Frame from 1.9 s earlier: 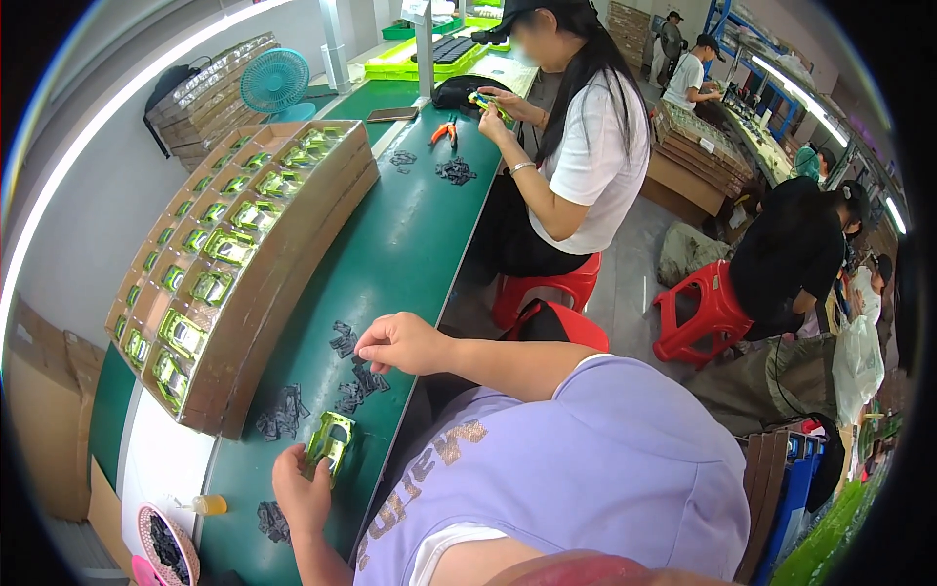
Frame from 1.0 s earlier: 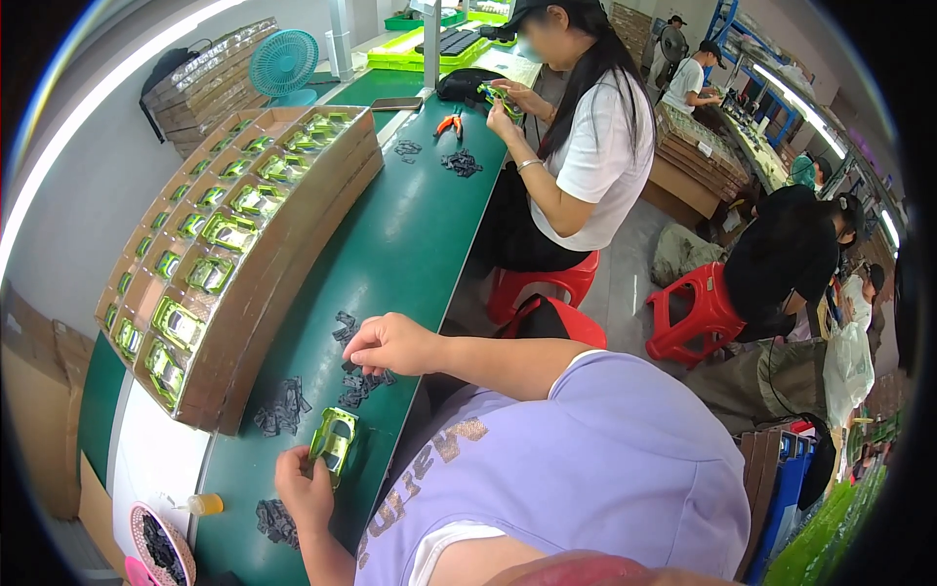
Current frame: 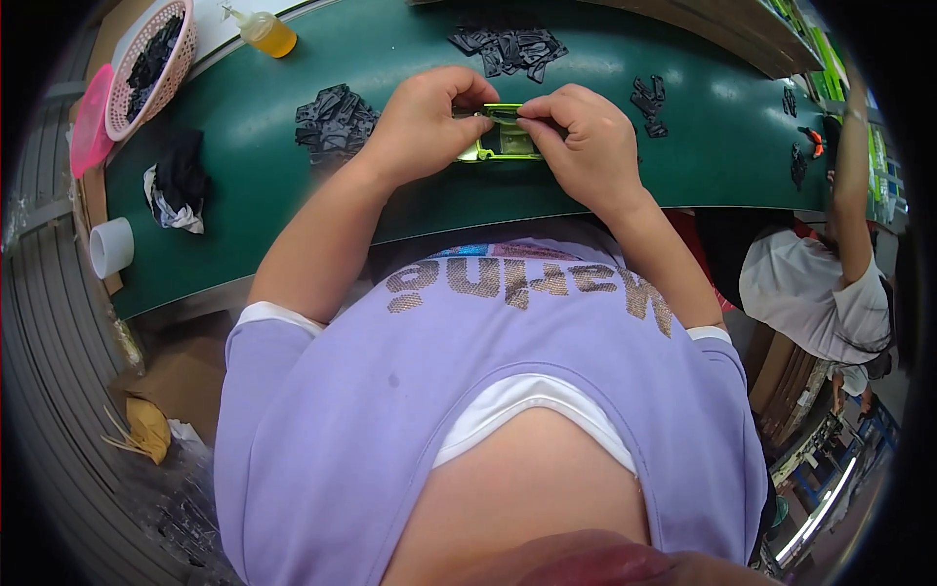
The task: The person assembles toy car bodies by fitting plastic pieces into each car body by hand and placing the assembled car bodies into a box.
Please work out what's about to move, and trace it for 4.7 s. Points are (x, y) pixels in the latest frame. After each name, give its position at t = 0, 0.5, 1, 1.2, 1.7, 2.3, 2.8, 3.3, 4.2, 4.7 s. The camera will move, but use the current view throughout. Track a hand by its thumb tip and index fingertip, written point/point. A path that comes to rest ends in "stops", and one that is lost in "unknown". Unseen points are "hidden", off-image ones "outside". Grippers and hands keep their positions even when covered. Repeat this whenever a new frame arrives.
green toy car body: (498, 135) (492, 134) (499, 136) (486, 143) (473, 148) (467, 123) (509, 128) (518, 121) (499, 119) (494, 121)
left hand: (487, 121)/(489, 101) (491, 121)/(489, 103) (490, 113)/(483, 102) (471, 114)/(462, 107) (472, 115)/(453, 115) (464, 146)/(481, 92) (475, 147)/(489, 97) (485, 144)/(491, 90) (470, 145)/(477, 92) (470, 138)/(484, 88)
right hand: (528, 120)/(527, 114) (522, 118)/(522, 115) (522, 111)/(532, 107) (507, 120)/(510, 116) (498, 128)/(502, 122) (500, 118)/(498, 109) (630, 103)/(632, 107) (650, 132)/(662, 116) (650, 145)/(652, 137) (548, 104)/(539, 93)

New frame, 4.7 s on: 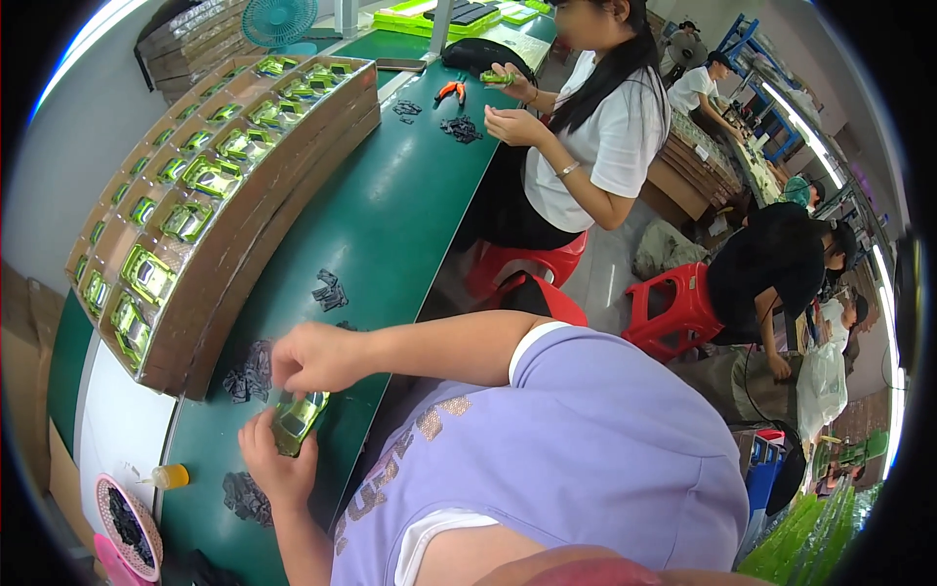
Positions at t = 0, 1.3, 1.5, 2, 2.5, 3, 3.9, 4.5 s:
left hand: (303, 436)/(273, 411) (310, 431)/(284, 406) (311, 430)/(289, 419) (311, 443)/(304, 431) stops
right hand: (295, 387)/(287, 385) (323, 410)/(317, 417) (324, 407)/(316, 418) (325, 433)/(311, 437) (325, 426)/(324, 421) (320, 422)/(317, 421) (322, 429)/(318, 426) (318, 430)/(315, 423)

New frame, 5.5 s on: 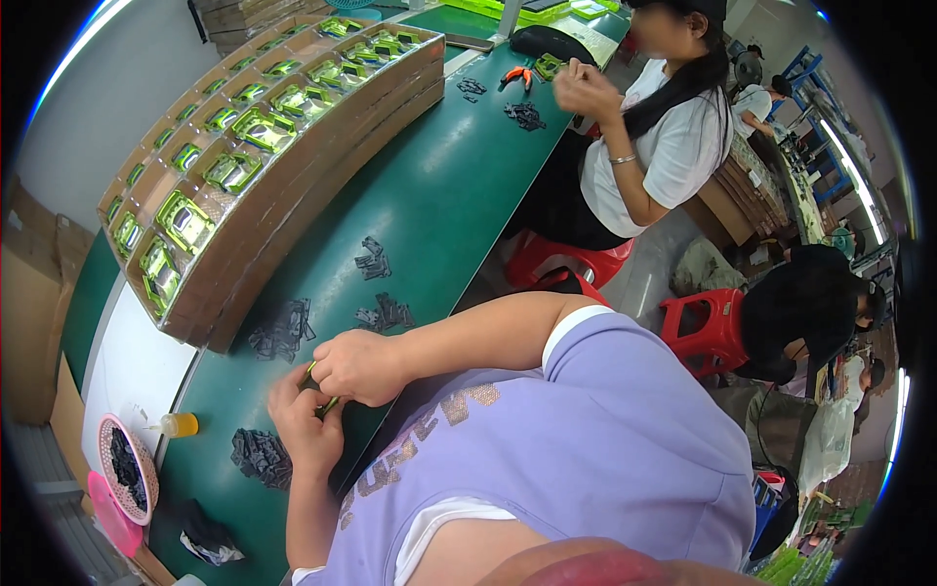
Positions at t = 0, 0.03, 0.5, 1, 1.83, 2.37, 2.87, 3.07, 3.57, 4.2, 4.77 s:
green toy car body: (321, 387) (320, 389) (318, 386) (324, 392) (337, 382) (332, 381) (319, 376) (323, 375) (337, 360) stops
small black plastic piece: hidden hidden hidden hidden hidden hidden hidden hidden (353, 338) (350, 370) (351, 367)
left hand: (335, 400)/(324, 399) (336, 402)/(325, 400) (336, 404)/(326, 397) (345, 418)/(328, 407) (326, 385)/(328, 384) (334, 382)/(332, 381) (336, 382)/(317, 382) (341, 382)/(322, 381) (352, 396)/(333, 373) (341, 392)/(331, 381) (342, 393)/(335, 388)
right hand: (345, 399)/(344, 394) (346, 400)/(344, 395) (353, 393)/(351, 390) (354, 393)/(349, 389) (321, 367)/(309, 365) (334, 370)/(311, 373) (335, 365)/(317, 366) (338, 369)/(326, 367) (354, 330)/(348, 321) (368, 355)/(359, 352) (365, 365)/(358, 359)

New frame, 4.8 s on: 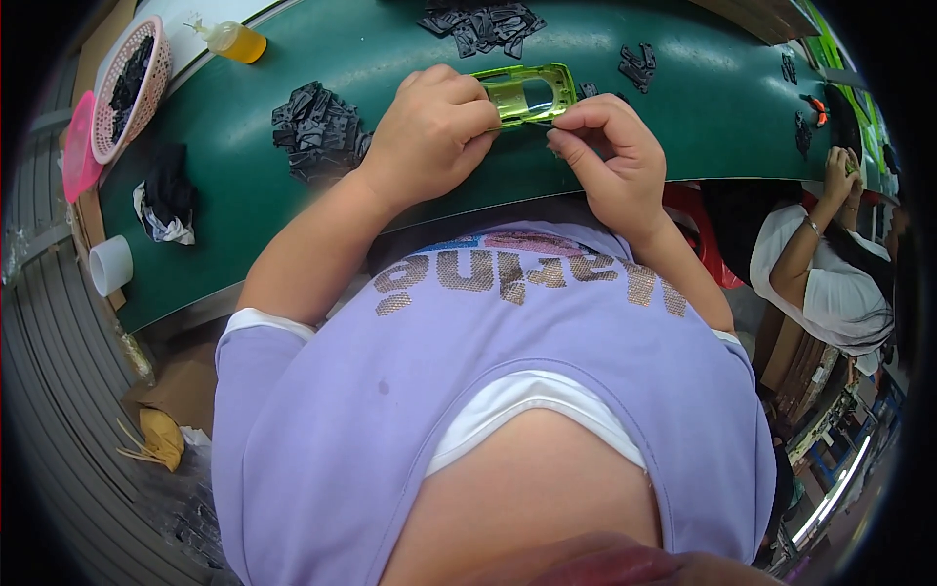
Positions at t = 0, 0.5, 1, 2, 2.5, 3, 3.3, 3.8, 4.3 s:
green toy car body: (515, 97) (513, 109) (511, 111) (506, 102) (480, 98) (478, 114) (472, 115) (479, 108) (491, 102)
small black plastic piece: (533, 123) (508, 126) hidden hidden hidden hidden hidden hidden hidden
right hand: (554, 137)/(557, 125) (537, 123)/(530, 114) (540, 128)/(524, 126) (524, 131)/(528, 123) (496, 141)/(505, 133) (511, 135)/(508, 136) (510, 135)/(509, 131) (505, 130)/(507, 129) (507, 147)/(516, 137)

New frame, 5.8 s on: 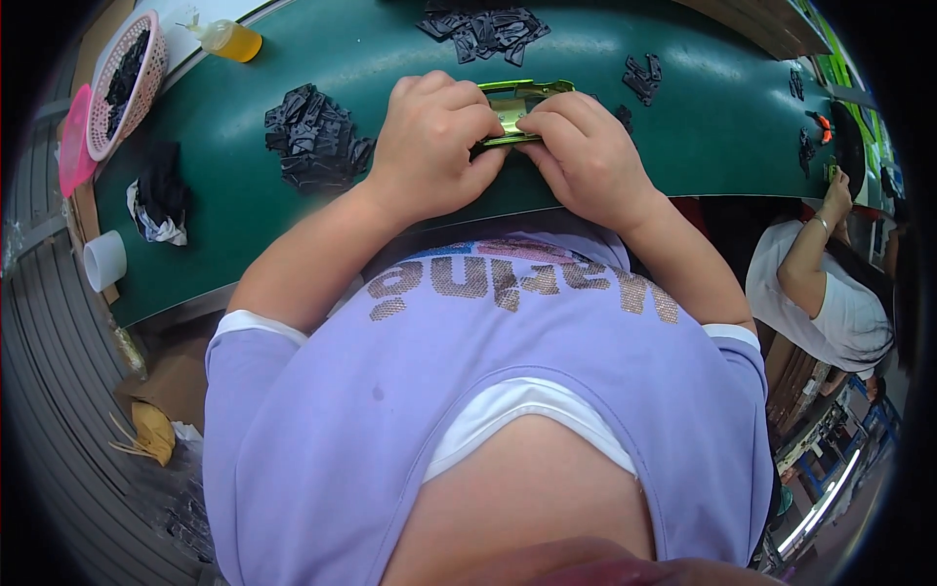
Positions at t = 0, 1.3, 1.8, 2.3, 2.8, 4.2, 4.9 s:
green toy car body: (508, 111) (512, 126) (504, 124) (515, 112) (501, 113) (485, 130) (439, 113)
left hand: (495, 148)/(489, 141) (502, 157)/(494, 142) (503, 110)/(507, 120) (468, 52)/(489, 57) (446, 46)/(469, 54) (399, 89)/(423, 83) (367, 80)/(401, 75)
right hand: (531, 149)/(530, 132) (546, 151)/(539, 135) (514, 126)/(508, 99) (519, 68)/(514, 57) (522, 43)/(500, 51) (664, 189)/(649, 176) (682, 186)/(659, 189)

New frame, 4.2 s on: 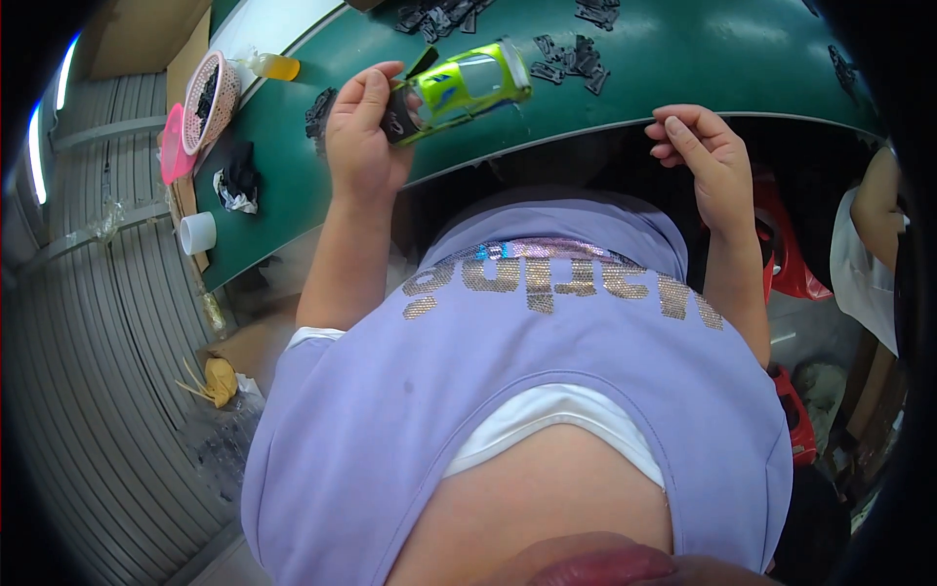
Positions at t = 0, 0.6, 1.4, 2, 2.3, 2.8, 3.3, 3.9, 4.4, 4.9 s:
green toy car body: (454, 91) (418, 88) (562, 212) (555, 194) (562, 208) (577, 218) (522, 160) (475, 61) (423, 55) (464, 63)
left hand: (367, 74)/(390, 66) (347, 74)/(371, 65) (539, 133)/(540, 155) (504, 98)/(522, 136) (512, 104)/(522, 151) (532, 113)/(540, 161) (482, 79)/(502, 101) (483, 110)/(474, 53) (436, 93)/(422, 59) (451, 95)/(444, 62)
right hand: (672, 119)/(655, 111) (696, 114)/(676, 126) (553, 173)/(549, 155) (548, 130)/(540, 119) (552, 138)/(540, 126) (552, 159)/(545, 145) (511, 110)/(506, 103) (457, 24)/(457, 24) (431, 23)/(430, 22) (444, 27)/(447, 25)

